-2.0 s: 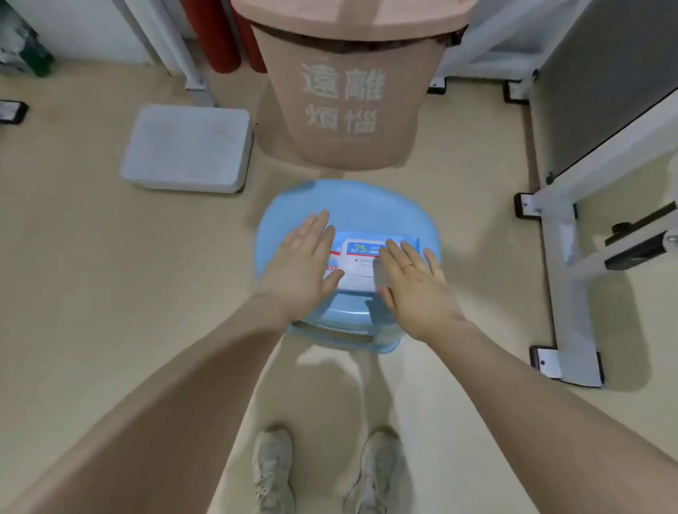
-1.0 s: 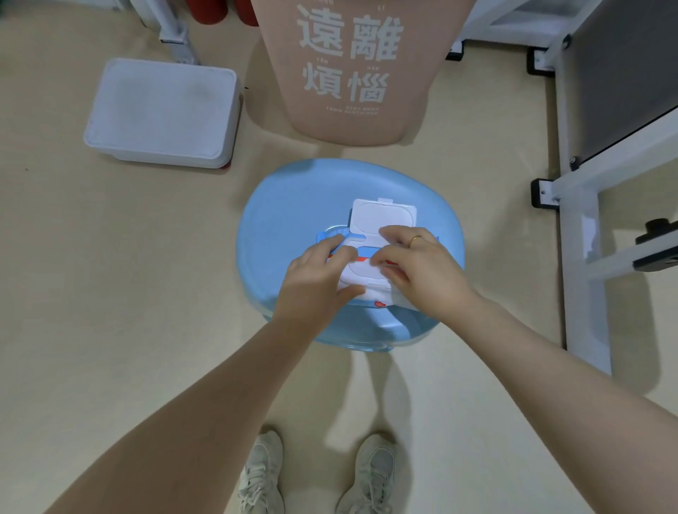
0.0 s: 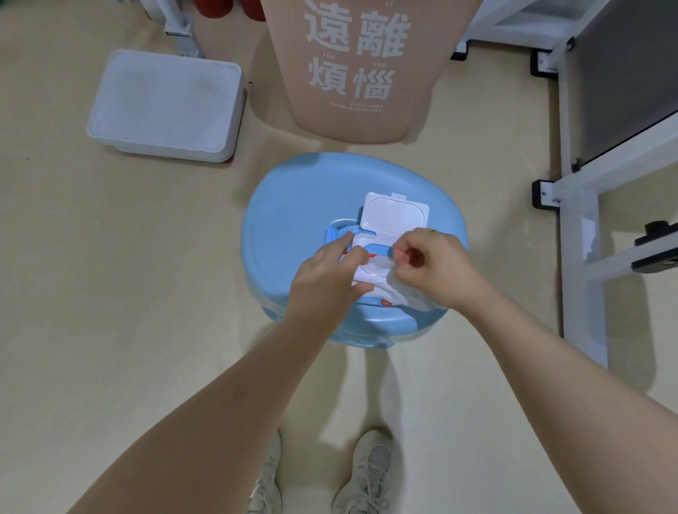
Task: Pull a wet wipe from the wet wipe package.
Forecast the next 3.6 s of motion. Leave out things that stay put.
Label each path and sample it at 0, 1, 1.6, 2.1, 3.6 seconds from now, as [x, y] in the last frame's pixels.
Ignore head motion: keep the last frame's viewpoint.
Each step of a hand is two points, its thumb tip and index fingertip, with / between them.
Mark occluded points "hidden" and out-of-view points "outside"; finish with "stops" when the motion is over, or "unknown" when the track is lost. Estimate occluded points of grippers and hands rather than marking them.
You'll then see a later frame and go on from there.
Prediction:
white wet wipe: [400, 286] [380, 280] [390, 281] [403, 285] [569, 288]
left hand: [363, 308]/[359, 273] [362, 292]/[356, 269] [368, 289]/[361, 271] [368, 281]/[366, 268] [592, 285]/[588, 287]
right hand: [401, 265]/[395, 263] [397, 252]/[393, 247] [405, 241]/[387, 220] [407, 256]/[404, 267] [575, 224]/[547, 211]

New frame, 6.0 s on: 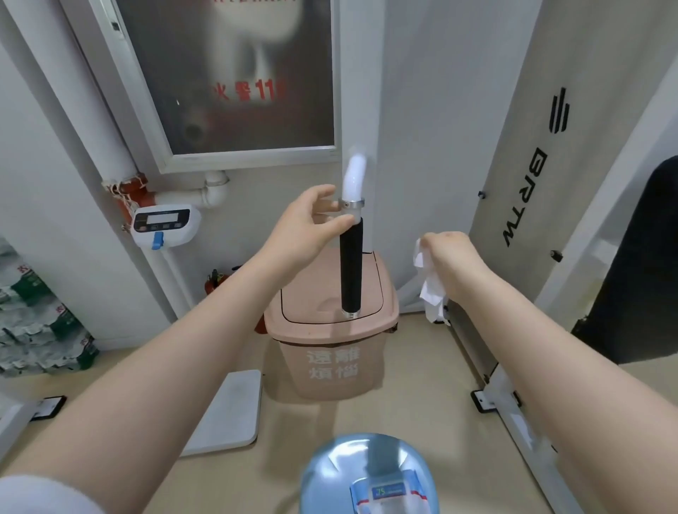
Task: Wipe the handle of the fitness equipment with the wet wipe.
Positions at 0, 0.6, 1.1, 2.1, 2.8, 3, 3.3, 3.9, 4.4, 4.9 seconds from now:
white wet wipe: [430, 281] [360, 240] [340, 250] [366, 282] [350, 277] [356, 247] [356, 246] [350, 288] [348, 290] [350, 266]
left hand: [353, 215]/[336, 184] [351, 222]/[352, 204] [344, 222]/[346, 202] [348, 232]/[345, 217] [345, 233]/[347, 218] [345, 234]/[346, 219] [348, 234]/[350, 219] [342, 232]/[345, 219] stops
right hand: [424, 245]/[425, 250] [357, 230]/[353, 210] [336, 250]/[334, 245] [371, 271]/[362, 276] [354, 321]/[339, 274] [348, 290]/[340, 255] [347, 289]/[346, 246] [344, 329]/[350, 278] [343, 333]/[352, 280] [352, 286]/[357, 248]

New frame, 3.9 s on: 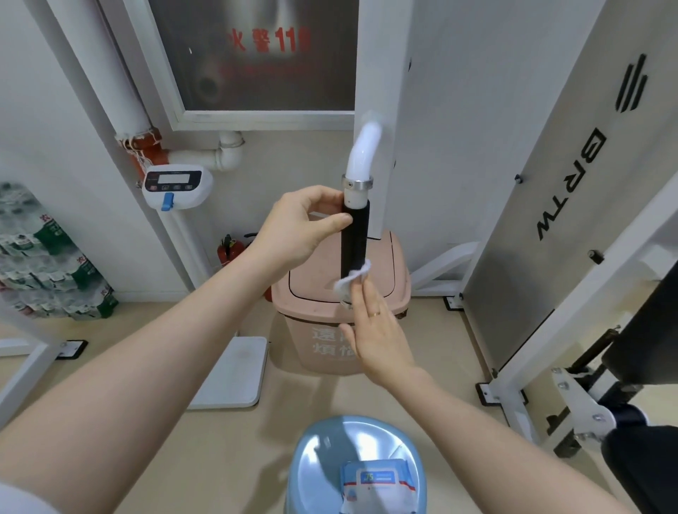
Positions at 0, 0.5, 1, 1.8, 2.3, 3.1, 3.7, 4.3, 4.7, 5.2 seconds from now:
white wet wipe: [353, 278] [351, 280] [354, 255] [353, 284] [363, 270] [382, 234] [388, 281] [385, 214] [378, 256] [376, 251]
left hand: [346, 216]/[351, 200] [349, 215]/[353, 200] [345, 216]/[349, 202] [348, 217]/[353, 200] [350, 219]/[356, 203] [305, 223]/[320, 216] [342, 223]/[357, 206] [370, 207]/[371, 196] [362, 207]/[357, 197] [363, 208]/[356, 198]
right hand: [342, 322]/[354, 268] [341, 325]/[356, 270] [354, 278]/[364, 234] [342, 275]/[353, 252] [362, 273]/[370, 231] [372, 279]/[374, 281] [393, 324]/[381, 306] [376, 194]/[353, 206] [371, 243]/[345, 237] [370, 248]/[343, 238]

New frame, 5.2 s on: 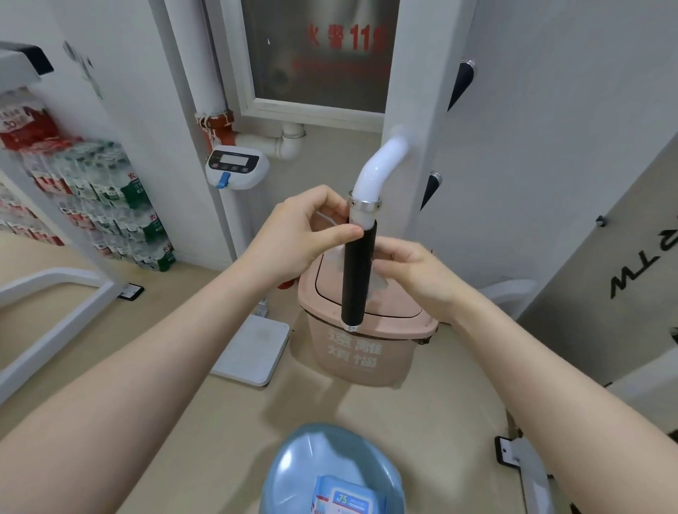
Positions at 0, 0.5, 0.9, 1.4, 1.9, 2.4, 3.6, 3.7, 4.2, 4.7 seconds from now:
white wet wipe: [375, 276] [333, 256] [343, 278] [375, 266] [345, 320] [352, 251] [361, 276] [352, 293] [362, 294] [359, 335]
left hand: [362, 227]/[355, 216] [363, 228]/[353, 217] [372, 232]/[366, 221] [356, 225]/[365, 213] [350, 223]/[356, 212] [313, 201]/[340, 213] [348, 257]/[353, 221] [345, 255]/[350, 219] [355, 260]/[363, 227] [349, 263]/[346, 228]
right hand: [369, 271]/[342, 254] [389, 277]/[345, 237] [389, 292]/[355, 265] [368, 269]/[364, 258] [356, 311]/[349, 308] [353, 259]/[348, 268] [361, 268]/[351, 262] [354, 285]/[339, 278] [357, 284]/[344, 279] [382, 333]/[368, 347]

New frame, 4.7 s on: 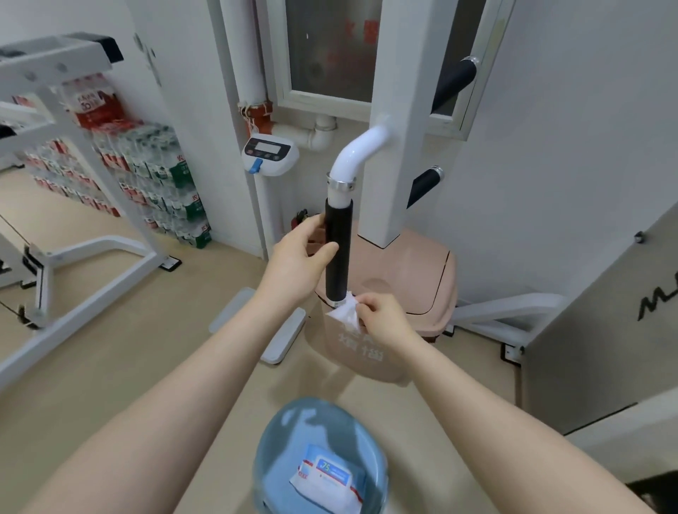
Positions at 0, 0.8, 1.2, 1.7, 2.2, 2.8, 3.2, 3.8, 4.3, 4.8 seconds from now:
white wet wipe: [345, 312] [443, 195] [407, 165] [402, 182] [421, 156] [436, 163] [418, 186] [398, 195] [410, 192] [422, 190]
left hand: [335, 240]/[337, 208] [375, 173]/[397, 116] [372, 183]/[396, 124] [381, 185]/[394, 123] [377, 184]/[394, 121] [391, 176]/[391, 124] [385, 170]/[384, 120] [395, 168]/[390, 122] [385, 170]/[391, 122] [387, 165]/[386, 120]
right hand: [368, 313]/[351, 323] [457, 197]/[445, 192] [430, 191]/[406, 179] [424, 206]/[388, 198] [440, 189]/[418, 170] [429, 191]/[418, 173] [418, 187]/[416, 178] [400, 179]/[393, 184] [395, 185]/[391, 201] [410, 190]/[407, 186]

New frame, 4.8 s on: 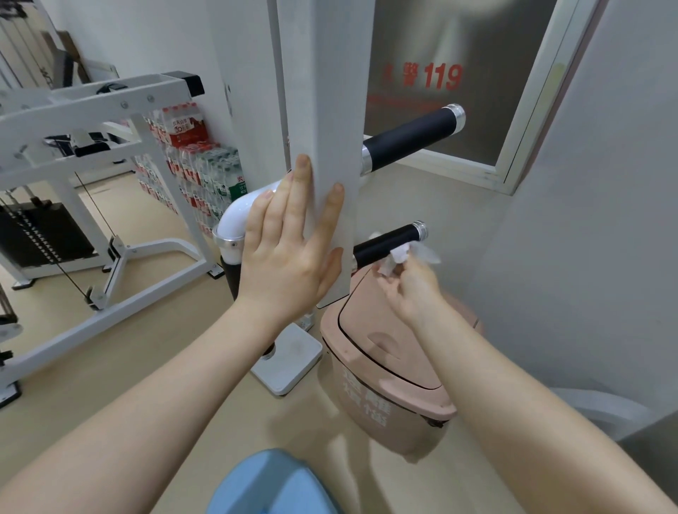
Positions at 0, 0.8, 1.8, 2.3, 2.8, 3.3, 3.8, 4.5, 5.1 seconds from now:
white wet wipe: [408, 255] [367, 261] [398, 240] [414, 232] [409, 233] [394, 255] [371, 253] [371, 252] [361, 252]
right hand: [394, 253]/[389, 248] [381, 262]/[372, 259] [362, 266]/[352, 265] [401, 250]/[379, 242] [418, 232]/[410, 224] [374, 252]/[376, 257] [373, 270]/[355, 254] [386, 249]/[379, 236] [350, 252]/[348, 250]

